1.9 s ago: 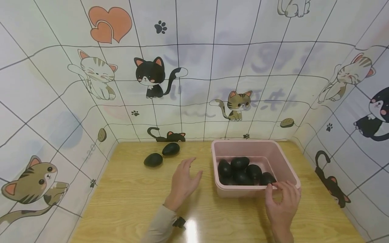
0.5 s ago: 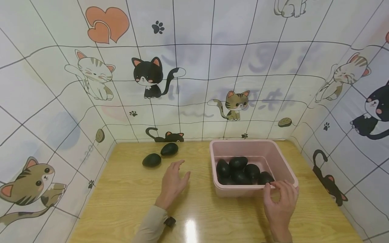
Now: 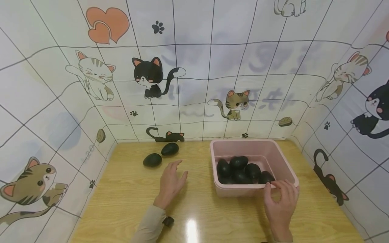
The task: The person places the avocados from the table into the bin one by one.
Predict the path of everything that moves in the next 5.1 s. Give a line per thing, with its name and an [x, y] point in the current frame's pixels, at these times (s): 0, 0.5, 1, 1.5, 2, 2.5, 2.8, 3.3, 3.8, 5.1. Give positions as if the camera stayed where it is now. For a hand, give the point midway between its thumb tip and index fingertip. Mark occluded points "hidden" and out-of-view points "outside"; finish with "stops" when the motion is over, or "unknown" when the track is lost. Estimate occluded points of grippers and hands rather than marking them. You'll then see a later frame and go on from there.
left hand: [187, 166] [183, 164] [176, 161] [171, 161] [169, 161] [164, 161] [161, 161] [156, 159] stops

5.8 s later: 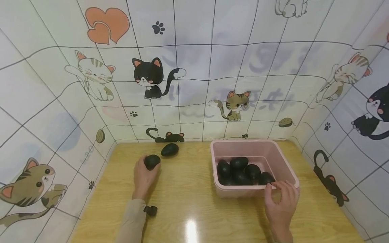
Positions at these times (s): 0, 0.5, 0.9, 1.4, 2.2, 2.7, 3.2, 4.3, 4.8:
dark green avocado: [152, 161] [153, 162] [155, 161] [159, 161] [163, 160] [166, 160] [170, 159] [176, 158] [181, 157]
left hand: [155, 160] [156, 160] [158, 160] [162, 160] [167, 158] [170, 159] [174, 158] [181, 157] [186, 156]

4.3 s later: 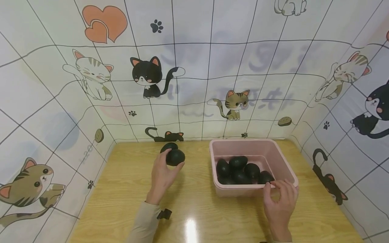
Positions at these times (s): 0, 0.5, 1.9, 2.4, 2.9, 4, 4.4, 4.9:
dark green avocado: [175, 157] [180, 157] [198, 158] [208, 159] [215, 161] [229, 166] [232, 167] [225, 167]
left hand: [180, 156] [185, 156] [203, 157] [212, 158] [220, 160] [234, 164] [237, 165] [231, 162]

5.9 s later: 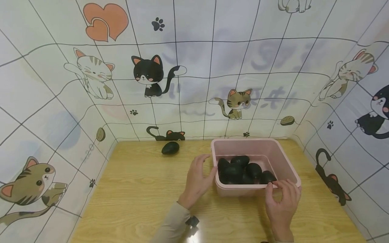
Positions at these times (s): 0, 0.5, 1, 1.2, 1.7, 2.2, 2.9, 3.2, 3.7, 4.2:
left hand: [215, 161] [206, 162] [196, 161] [193, 159] [186, 154] [180, 153] [174, 151] stops

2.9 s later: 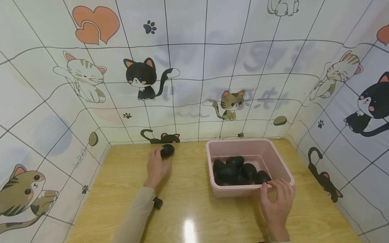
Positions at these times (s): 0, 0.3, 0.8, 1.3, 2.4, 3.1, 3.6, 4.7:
dark green avocado: [167, 151] [167, 151] [167, 151] [168, 151] [171, 155] [177, 154] [184, 154] [205, 158]
left hand: [169, 153] [169, 153] [169, 152] [170, 151] [173, 153] [181, 153] [187, 154] [208, 158]

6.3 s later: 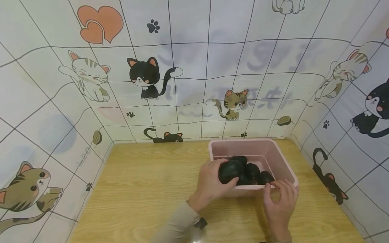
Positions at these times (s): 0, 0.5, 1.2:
left hand: [235, 170] [237, 170] [227, 173]

